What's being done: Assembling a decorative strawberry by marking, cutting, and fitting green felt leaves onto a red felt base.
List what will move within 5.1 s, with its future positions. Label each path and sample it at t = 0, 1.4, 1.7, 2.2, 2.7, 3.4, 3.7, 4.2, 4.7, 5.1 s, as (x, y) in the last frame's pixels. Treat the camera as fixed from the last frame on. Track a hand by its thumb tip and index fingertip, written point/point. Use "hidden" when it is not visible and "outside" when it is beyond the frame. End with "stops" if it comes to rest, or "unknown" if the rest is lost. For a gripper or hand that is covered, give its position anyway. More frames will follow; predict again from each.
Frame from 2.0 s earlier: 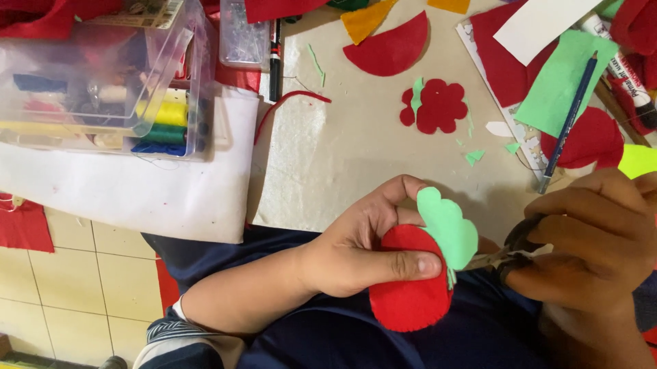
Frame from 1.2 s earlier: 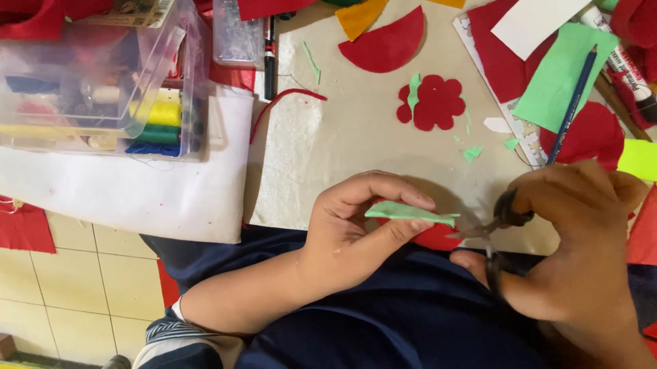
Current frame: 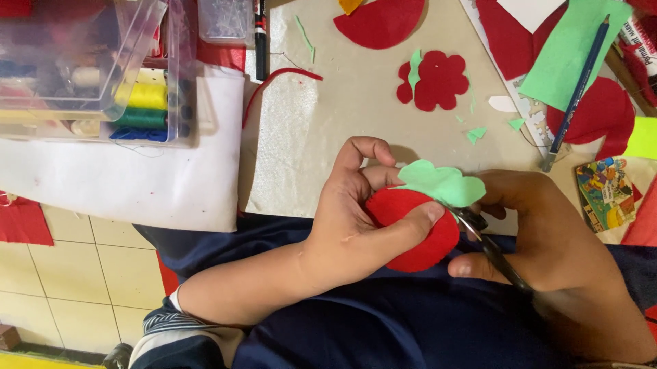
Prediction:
red felt strawberry with green leaf: (419, 217) (411, 233) (416, 224) (403, 221) (393, 208) (393, 206) stops
black-handled scissors: (480, 238) (511, 222) (572, 228) (500, 300) (494, 281) (497, 271) (494, 266) (498, 268) stops
left hand: (435, 210)/(391, 170) (423, 219)/(423, 181) (423, 245)/(411, 235) (406, 267)/(417, 292) (396, 255)/(413, 277) (400, 252)/(415, 270) (395, 248)/(416, 267) (398, 248)/(415, 268) (395, 251)/(416, 268) (393, 249)/(416, 266)
right hand: (446, 266)/(450, 220) (473, 194)/(520, 228) (521, 276)/(555, 221) (507, 349)/(513, 278) (490, 328)/(531, 275) (470, 312)/(531, 270) (453, 301)/(541, 266) (454, 299)/(549, 279) (454, 305)/(547, 277) (454, 305)/(550, 277)

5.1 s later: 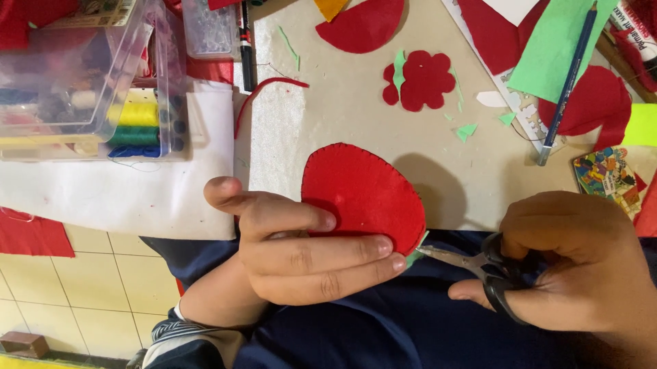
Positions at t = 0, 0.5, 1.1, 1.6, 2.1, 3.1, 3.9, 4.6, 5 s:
red felt strawberry with green leaf: (366, 204) (367, 206) (389, 219) (391, 192) (416, 215) (426, 201) stops
black-handled scissors: (476, 265) (479, 265) (479, 214) (443, 161) (411, 152) stops
left hand: (368, 249)/(395, 265) (375, 251)/(394, 267) (362, 224)/(374, 218) (383, 215)/(365, 230) (412, 224)/(414, 214) (405, 180)/(420, 182) (406, 188)/(407, 187) (421, 197)/(426, 188) (420, 194)/(417, 190)
right hand: (445, 302)/(539, 271) (446, 296)/(540, 272) (449, 252)/(454, 181) (425, 195)/(443, 142) (454, 219)/(450, 216) (460, 192)/(443, 172) (484, 224)/(496, 146) (433, 199)/(496, 148) (439, 195)/(473, 166)

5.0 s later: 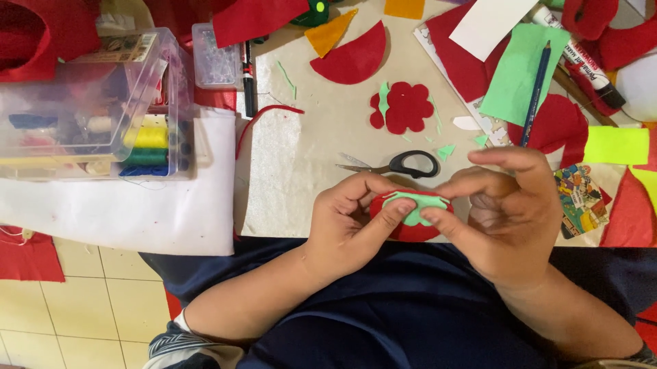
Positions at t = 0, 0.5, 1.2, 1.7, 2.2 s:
red felt strawberry with green leaf: (412, 213) (413, 212) (372, 189) (359, 201) (365, 216)
left hand: (407, 207)/(404, 204) (400, 198)/(403, 200) (369, 176)/(336, 133) (373, 200)/(344, 148) (404, 261)/(373, 179)
right hand: (425, 209)/(453, 182) (425, 212)/(471, 163) (408, 214)/(439, 166) (425, 226)/(429, 206) (550, 320)/(569, 308)

